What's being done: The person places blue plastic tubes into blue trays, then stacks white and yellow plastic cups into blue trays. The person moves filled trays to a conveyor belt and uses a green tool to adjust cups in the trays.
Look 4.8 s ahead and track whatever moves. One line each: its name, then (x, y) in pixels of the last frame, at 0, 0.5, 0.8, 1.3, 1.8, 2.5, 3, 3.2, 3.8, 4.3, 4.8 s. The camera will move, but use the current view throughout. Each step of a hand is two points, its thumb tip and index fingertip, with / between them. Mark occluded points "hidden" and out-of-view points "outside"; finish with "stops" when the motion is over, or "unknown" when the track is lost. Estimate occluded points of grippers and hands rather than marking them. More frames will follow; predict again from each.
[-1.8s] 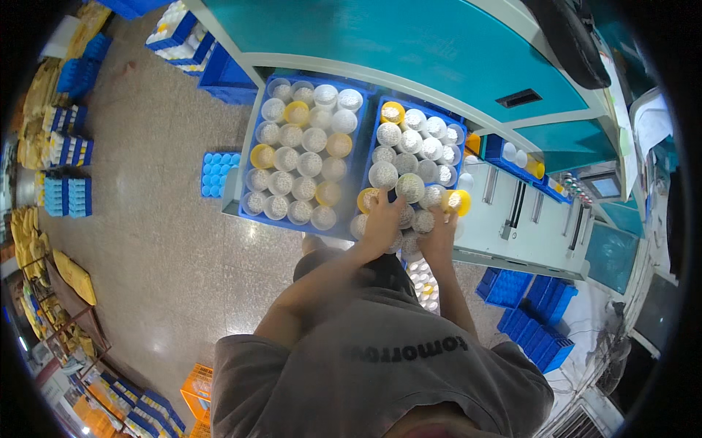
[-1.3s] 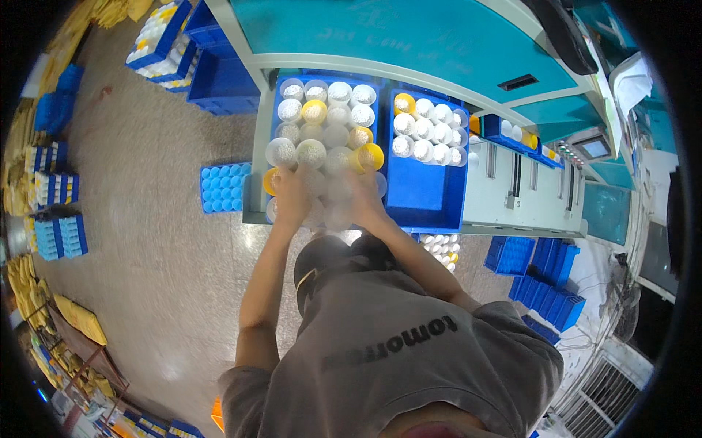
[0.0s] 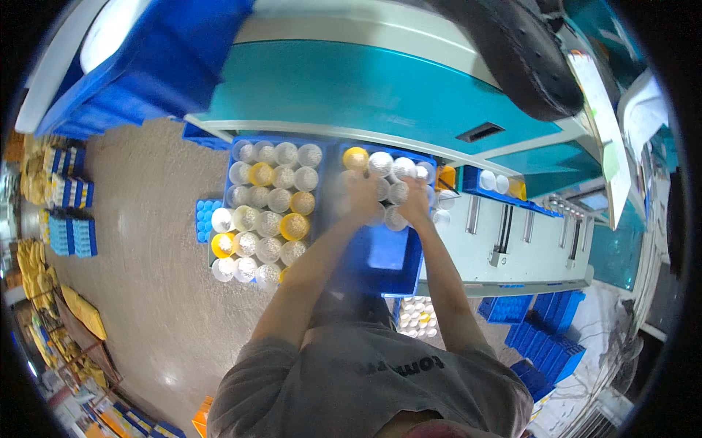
bunch of white cups with two yellow cups: (259, 243) (259, 243) (259, 243) (259, 243) (275, 234) (276, 323) (299, 352) (299, 324) (289, 312) stops
bunch of white cups with one yellow cup: (386, 186) (286, 160) (277, 167) (269, 167) (275, 162) (265, 262) (288, 313) (290, 290) (283, 282) stops
blue tray with layered white and yellow cups: (272, 206) (272, 206) (272, 206) (272, 206) (274, 213) (267, 307) (290, 337) (292, 311) (286, 297) stops
empty blue plastic tray: (380, 221) (380, 221) (380, 221) (380, 221) (380, 221) (380, 221) (380, 221) (380, 221) (380, 221) (378, 197) (281, 367)
left hand: (376, 193)/(379, 173) (269, 176)/(272, 145) (249, 182)/(253, 151) (198, 220)/(190, 215) (262, 267)/(276, 266) (259, 354)/(271, 343) (286, 372)/(292, 362) (287, 344)/(292, 335) (313, 346)/(315, 349) (388, 376)/(395, 373) (419, 375)/(420, 368)
right hand: (400, 205)/(401, 177) (306, 185)/(303, 149) (301, 193)/(308, 154) (298, 178)/(306, 150) (278, 148)/(278, 125) (242, 213)/(255, 224) (267, 281)/(283, 283) (271, 264)/(283, 265) (310, 281)/(300, 273) (389, 230)/(386, 211) (291, 360)/(280, 354)

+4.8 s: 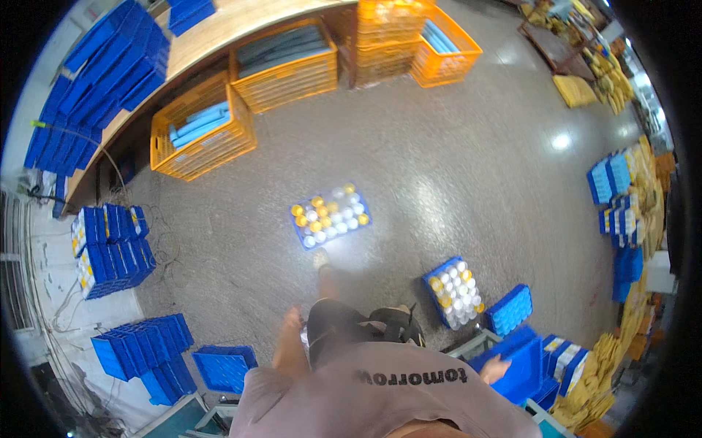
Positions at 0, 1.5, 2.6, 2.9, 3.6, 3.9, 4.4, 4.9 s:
empty blue plastic tray: (513, 367) hidden (265, 3) stops
blue tray of cups, many yellow: (330, 217) (335, 217) (236, 341) (223, 315) (140, 273) (137, 251) (152, 251) (163, 248)
green air blow gun: hidden hidden (53, 119) (49, 112) (110, 240) (111, 227) (111, 242) (117, 278)
left hand: (295, 304)/(298, 309) (311, 221)/(301, 229) (202, 319)/(211, 321) (186, 308)/(196, 308) (140, 278)/(151, 289) (132, 256)/(142, 268) (147, 239)/(158, 246) (160, 217)/(168, 223)
right hand: (497, 354)/(508, 358) (358, 153)/(357, 142) (126, 142)/(126, 136) (46, 122)/(46, 110) (95, 237)/(98, 236) (96, 223)/(98, 224) (97, 234)/(99, 237) (104, 269)/(105, 271)

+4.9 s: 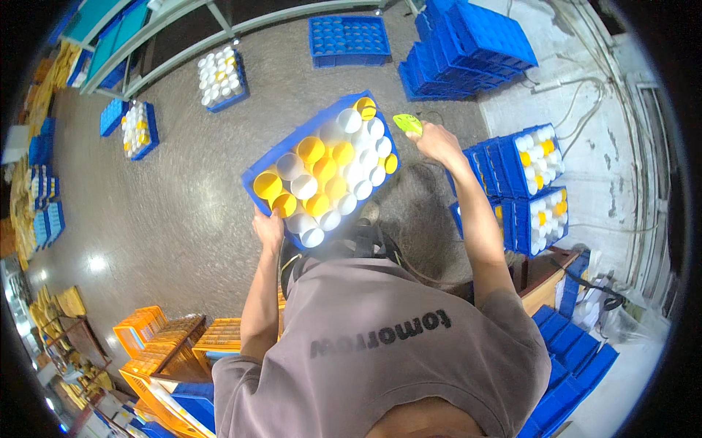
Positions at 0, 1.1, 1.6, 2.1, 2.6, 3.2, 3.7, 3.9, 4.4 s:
blue tray of cups, many yellow: (321, 170) (203, 196) (174, 192) (146, 148) (128, 115) (116, 105) (116, 120) (110, 121) (99, 133)
green air blow gun: (408, 125) (248, 171) (248, 184) (231, 130) (227, 72) (220, 77) (194, 117) (187, 112) (159, 111)
left hand: (274, 208)/(264, 198) (229, 206)/(206, 203) (211, 213)/(193, 220) (183, 201)/(178, 208) (155, 188)/(153, 191) (139, 174)/(138, 176) (140, 169)/(136, 178) (137, 167)/(134, 178) (132, 174)/(127, 186)
right hand: (409, 133)/(420, 133) (235, 186)/(250, 171) (233, 192)/(243, 179) (215, 130)/(226, 121) (211, 71)/(226, 66) (202, 78)/(218, 74) (175, 110)/(187, 105) (166, 107)/(178, 101) (138, 110)/(146, 101)

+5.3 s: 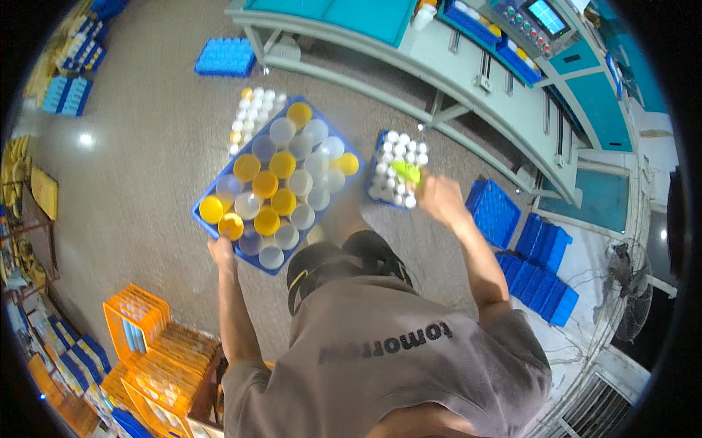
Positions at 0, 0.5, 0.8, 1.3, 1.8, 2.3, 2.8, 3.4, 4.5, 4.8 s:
blue tray of cups, many yellow: (276, 184) (282, 4) outside outside hidden hidden hidden hidden hidden hidden
blue tray of mostly white cups: (521, 368) (521, 368) (521, 368) (521, 368) (521, 368) (521, 368) (521, 368) (522, 370) (497, 373) (490, 370)
green air blow gun: (407, 172) (421, 141) (405, 155) (358, 170) (349, 345) (359, 400) (417, 408) (451, 400) (482, 391) (487, 388)
left hand: (227, 230)/(224, 224) (237, 75)/(237, 77) (248, 13)/(252, 25) (315, 144)/(310, 147) (364, 164)/(355, 165) (394, 232)/(387, 225) (472, 345)/(470, 340) (507, 359)/(502, 355) (477, 353)/(472, 347) (460, 351)/(453, 348)
right hand: (410, 184)/(424, 176) (419, 150)/(427, 153) (404, 163)/(414, 165) (357, 180)/(376, 179) (346, 336)/(350, 342) (361, 394)/(356, 402) (418, 407)/(409, 411) (453, 400)/(445, 402) (481, 394)/(481, 391) (485, 391)/(485, 391)

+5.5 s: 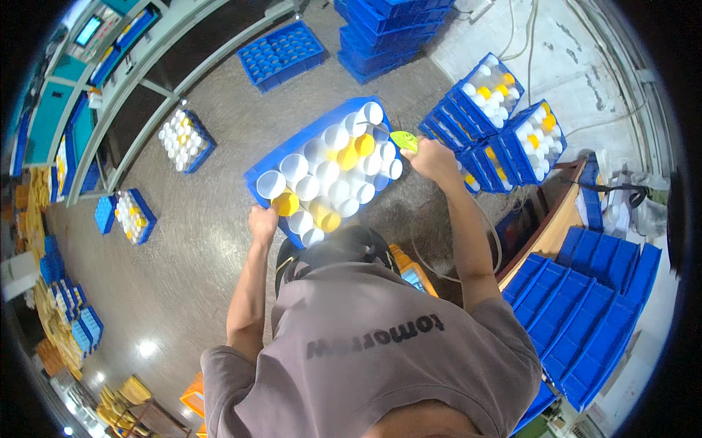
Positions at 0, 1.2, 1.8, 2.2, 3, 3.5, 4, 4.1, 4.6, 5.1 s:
blue tray of mostly white cups: (326, 170) (241, 234) (189, 240) (175, 239) (157, 233) (132, 235) (113, 240) (108, 242) (100, 230) (88, 211)
green air blow gun: (405, 141) (244, 236) (223, 255) (210, 201) (196, 198) (155, 200) (108, 200) (100, 205) (84, 195) (85, 158)
left hand: (275, 204)/(270, 209) (239, 251)/(223, 257) (201, 258)/(200, 264) (192, 270)/(197, 275) (179, 276)/(180, 273) (158, 267)/(164, 270) (133, 262)/(139, 268) (129, 262)/(136, 267) (115, 262)/(122, 266) (98, 250)/(101, 250)
right hand: (405, 154)/(418, 149) (249, 247)/(259, 227) (223, 262)/(233, 247) (210, 210)/(224, 197) (196, 208)/(212, 195) (153, 206)/(162, 192) (107, 203)/(112, 196) (99, 207)/(103, 199) (83, 200)/(87, 188) (83, 161)/(88, 151)

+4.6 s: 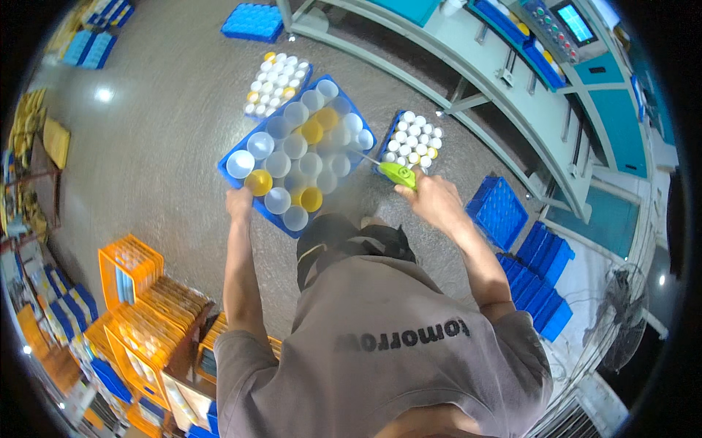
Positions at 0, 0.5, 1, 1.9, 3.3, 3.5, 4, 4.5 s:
blue tray of mostly white cups: (298, 155) (313, 96) (376, 16) outside outside outside hidden hidden
green air blow gun: (398, 174) (437, 103) (475, 123) (465, 118) (453, 228) (364, 341) (281, 381) outside
left hand: (248, 184)/(245, 192) (243, 133)/(240, 130) (327, 39)/(329, 43) (535, 21)/(522, 5) (422, 181)/(429, 183) (358, 254)/(362, 250) (388, 278)/(396, 277) (374, 341)/(378, 338)
right hand: (398, 190)/(413, 179) (438, 112)/(452, 113) (471, 126)/(479, 135) (461, 116)/(465, 127) (456, 219)/(457, 220) (367, 337)/(371, 332) (285, 380)/(289, 375) outside

